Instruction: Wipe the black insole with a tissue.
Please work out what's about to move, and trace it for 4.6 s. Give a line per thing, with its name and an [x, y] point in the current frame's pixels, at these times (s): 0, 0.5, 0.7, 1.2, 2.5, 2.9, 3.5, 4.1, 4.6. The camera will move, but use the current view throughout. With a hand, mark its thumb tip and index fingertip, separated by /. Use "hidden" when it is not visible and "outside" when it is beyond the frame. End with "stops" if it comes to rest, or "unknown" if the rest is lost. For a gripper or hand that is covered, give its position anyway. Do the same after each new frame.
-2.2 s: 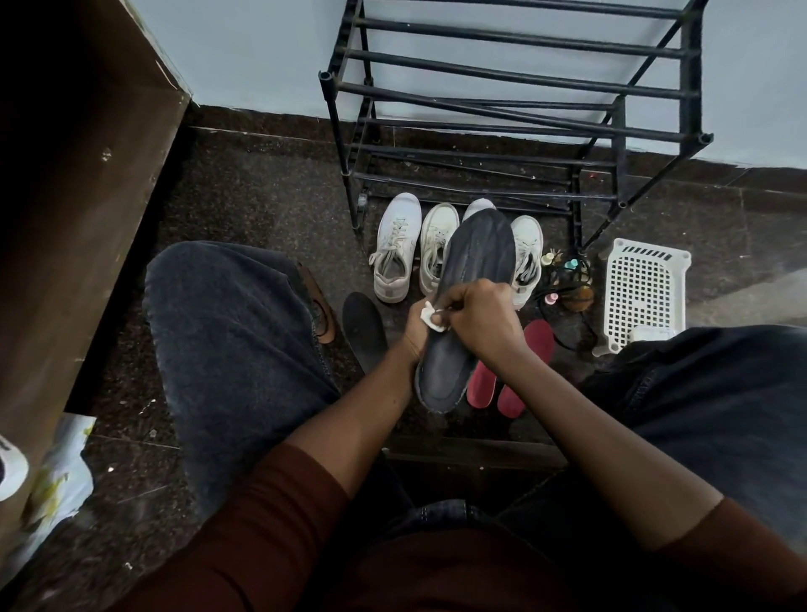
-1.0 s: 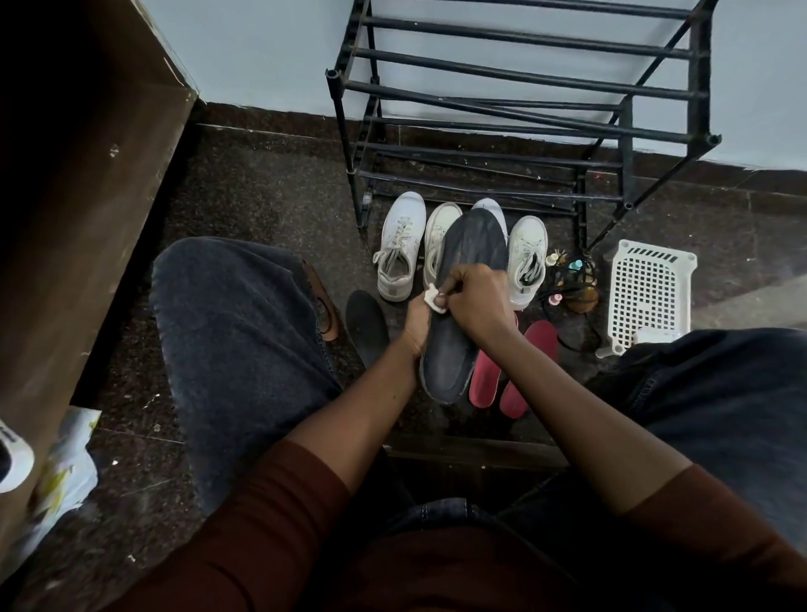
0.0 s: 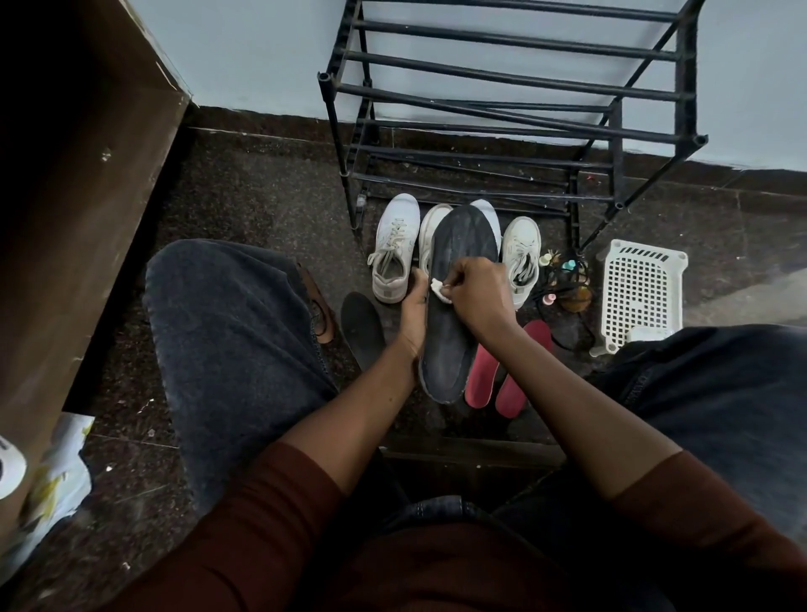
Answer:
black insole: [453, 307] [452, 300] [455, 291] [441, 281] [444, 325] [448, 329] stops
small white tissue: [439, 290] [426, 306] [433, 270] [451, 299] [429, 270] [431, 291] [428, 296] [440, 311] [427, 316]
left hand: [421, 273]/[467, 285] [419, 271]/[468, 287] [429, 262]/[476, 266] [416, 251]/[457, 249] [431, 252]/[466, 266] [432, 287]/[455, 283] [424, 285]/[453, 284] [432, 266]/[470, 267] [420, 264]/[453, 267]
right hand: [446, 290]/[446, 289] [434, 308]/[432, 303] [439, 275]/[440, 270] [453, 300]/[459, 298] [437, 266]/[433, 261] [437, 288]/[435, 278] [438, 294]/[431, 287] [449, 310]/[445, 304] [435, 315]/[431, 309]

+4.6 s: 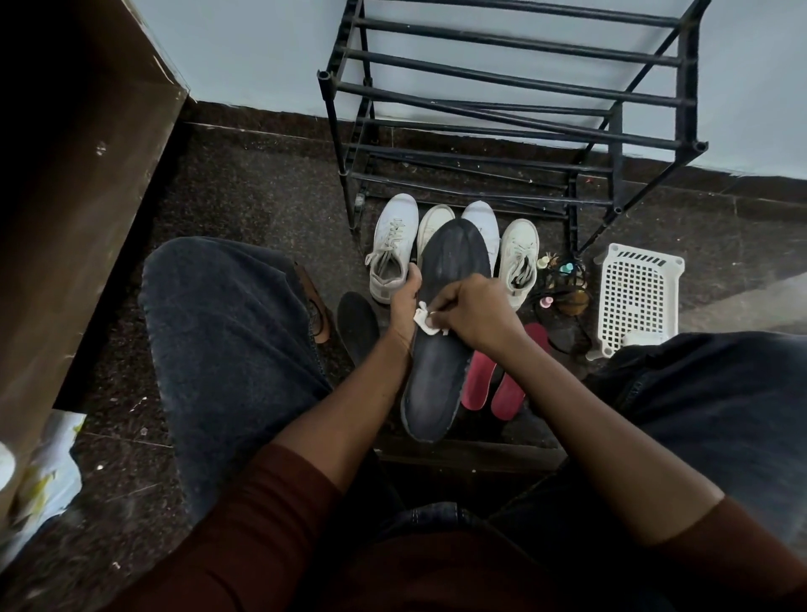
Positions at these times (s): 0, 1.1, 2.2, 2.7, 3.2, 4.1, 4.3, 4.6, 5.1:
black insole: [445, 334] [450, 332] [439, 328] [443, 330] [446, 334] [442, 324] [445, 315] [449, 313] [457, 308]
small white tissue: [425, 319] [446, 306] [444, 305] [459, 294] [460, 294] [451, 310] [452, 318] [460, 265] [467, 279]
left hand: [419, 266]/[451, 270] [422, 271]/[464, 271] [423, 253]/[466, 248] [429, 260]/[457, 259] [432, 261]/[463, 260] [420, 254]/[469, 256] [419, 240]/[469, 249] [424, 237]/[473, 244] [444, 225]/[489, 235]
right hand: [433, 319]/[429, 312] [459, 303]/[455, 301] [455, 303]/[448, 294] [474, 288]/[462, 280] [469, 295]/[461, 289] [458, 314]/[458, 312] [455, 323]/[464, 324] [467, 271]/[470, 273] [474, 280]/[464, 270]

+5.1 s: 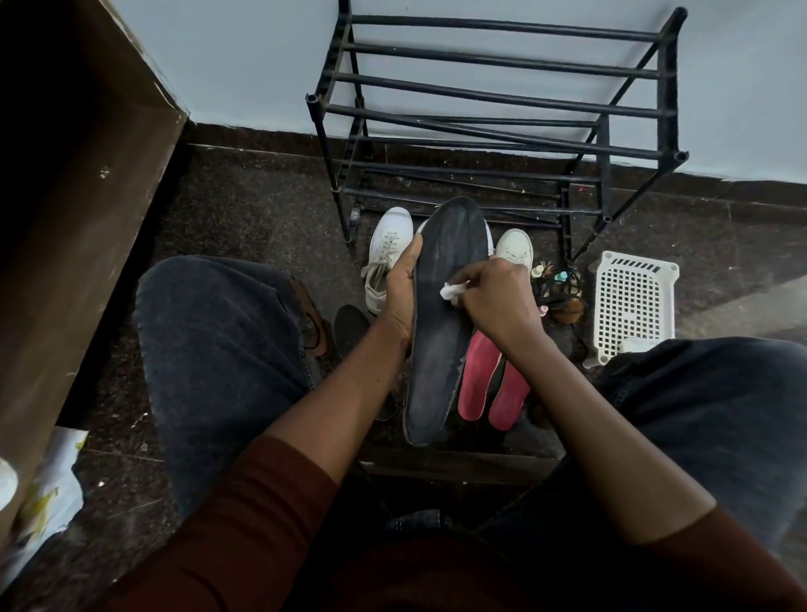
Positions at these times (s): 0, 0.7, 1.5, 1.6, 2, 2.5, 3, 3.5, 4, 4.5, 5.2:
black insole: [443, 321] [442, 328] [446, 336] [444, 336] [446, 336] [444, 339] [443, 342] [441, 345] [443, 346] [444, 339] [439, 338]
small white tissue: [451, 291] [446, 277] [462, 255] [460, 253] [446, 270] [437, 302] [427, 280] [456, 250] [441, 264] [507, 238] [458, 249]
left hand: [427, 240]/[471, 248] [420, 249]/[470, 253] [429, 255]/[479, 262] [425, 252]/[477, 261] [429, 250]/[485, 258] [428, 262]/[464, 272] [419, 271]/[457, 279] [437, 266]/[463, 255] [436, 266]/[471, 276] [450, 257]/[489, 278] [429, 230]/[482, 241]
right hand: [458, 293]/[448, 282] [452, 276]/[449, 274] [466, 249]/[470, 250] [460, 255]/[463, 256] [446, 268]/[452, 276] [433, 301]/[441, 304] [427, 279]/[429, 281] [458, 245]/[463, 249] [448, 262]/[445, 266] [503, 233]/[504, 238] [470, 248]/[467, 242]

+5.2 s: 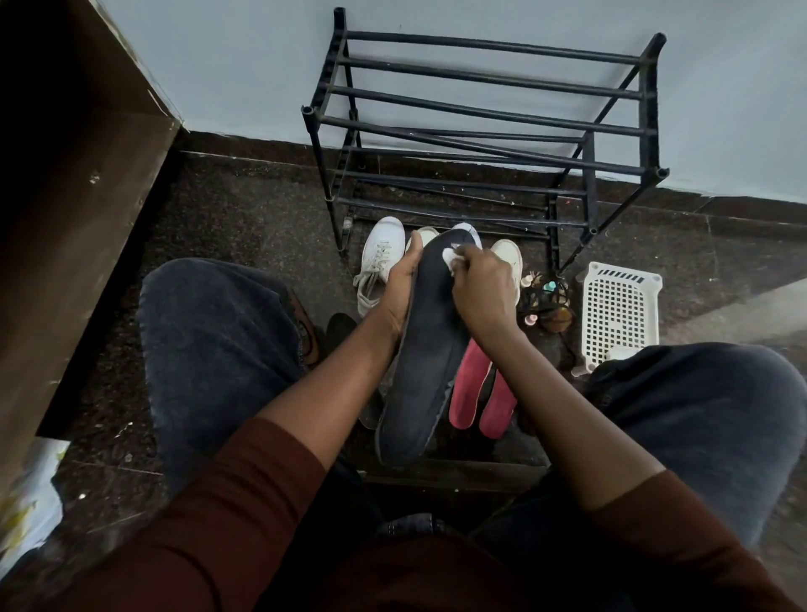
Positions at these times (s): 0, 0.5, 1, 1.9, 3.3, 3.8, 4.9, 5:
black insole: [431, 346] [435, 352] [434, 362] [429, 358] [427, 340] [425, 334] [422, 360] [422, 360]
small white tissue: [450, 259] [445, 254] [444, 273] [451, 263] [442, 273] [439, 284] [415, 291] [414, 299]
left hand: [422, 240]/[474, 251] [429, 260]/[465, 255] [425, 269]/[455, 258] [415, 262]/[451, 259] [394, 269]/[420, 258] [395, 264]/[423, 252] [393, 251]/[451, 270] [388, 253]/[452, 268]
right hand: [461, 258]/[459, 252] [453, 249]/[456, 252] [453, 267]/[451, 269] [457, 259]/[457, 260] [447, 266]/[446, 275] [445, 271]/[446, 279] [422, 284]/[420, 281] [420, 293]/[416, 290]

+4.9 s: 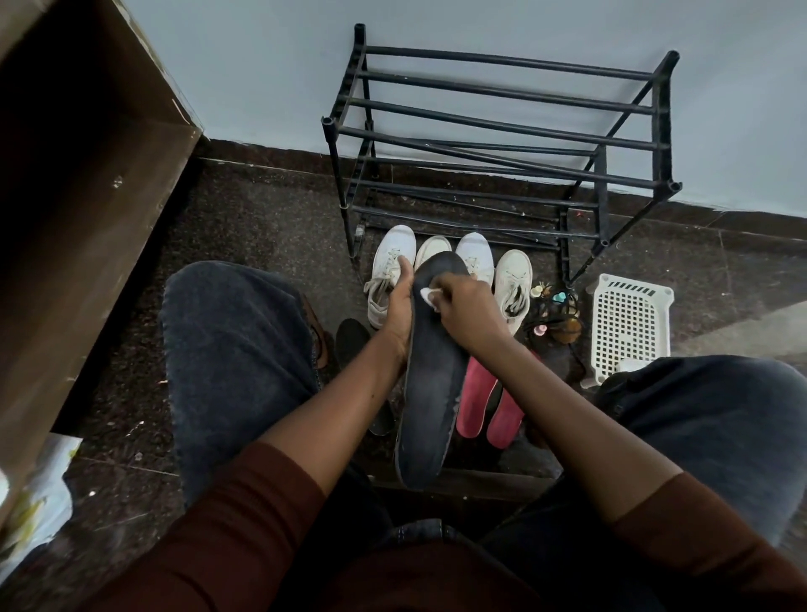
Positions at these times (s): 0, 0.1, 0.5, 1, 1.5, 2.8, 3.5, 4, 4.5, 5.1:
small white tissue: [429, 298] [427, 305] [458, 262] [440, 279] [423, 305] [446, 274] [467, 261] [442, 272] [429, 280] [417, 290]
left hand: [408, 258]/[465, 277] [403, 260]/[466, 276] [430, 262]/[477, 265] [424, 273]/[463, 270] [425, 277]/[454, 291] [421, 263]/[475, 269] [417, 266]/[471, 265] [430, 261]/[470, 267] [426, 259]/[466, 276] [414, 257]/[454, 276]
right hand: [436, 291]/[434, 288] [433, 299]/[430, 296] [470, 259]/[467, 260] [449, 277]/[450, 254] [435, 307]/[445, 277] [457, 273]/[463, 246] [489, 265]/[492, 246] [451, 268]/[449, 253] [434, 284]/[441, 265] [428, 292]/[436, 270]

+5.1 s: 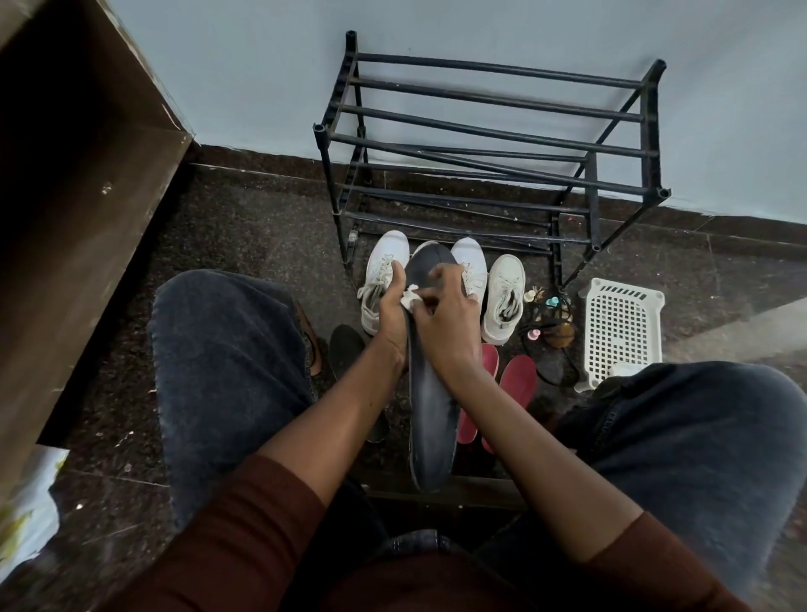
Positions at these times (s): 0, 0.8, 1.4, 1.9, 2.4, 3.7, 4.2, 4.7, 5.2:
black insole: [430, 366] [430, 352] [434, 341] [435, 327] [428, 320] [438, 307] [433, 300] [437, 306] [433, 315]
small white tissue: [410, 298] [427, 291] [441, 291] [436, 293] [430, 296] [453, 245] [426, 330] [414, 344] [492, 247]
left hand: [406, 265]/[447, 283] [403, 259]/[441, 268] [401, 248]/[442, 260] [392, 237]/[438, 243] [378, 237]/[431, 231] [407, 257]/[466, 275] [397, 265]/[461, 282] [398, 266]/[458, 286] [413, 281]/[461, 308]
right hand: [420, 300]/[429, 277] [443, 293]/[443, 273] [457, 300]/[453, 284] [448, 296]/[449, 277] [443, 300]/[443, 288] [464, 250]/[456, 246] [440, 341]/[432, 338] [431, 345]/[415, 337] [502, 257]/[494, 246]

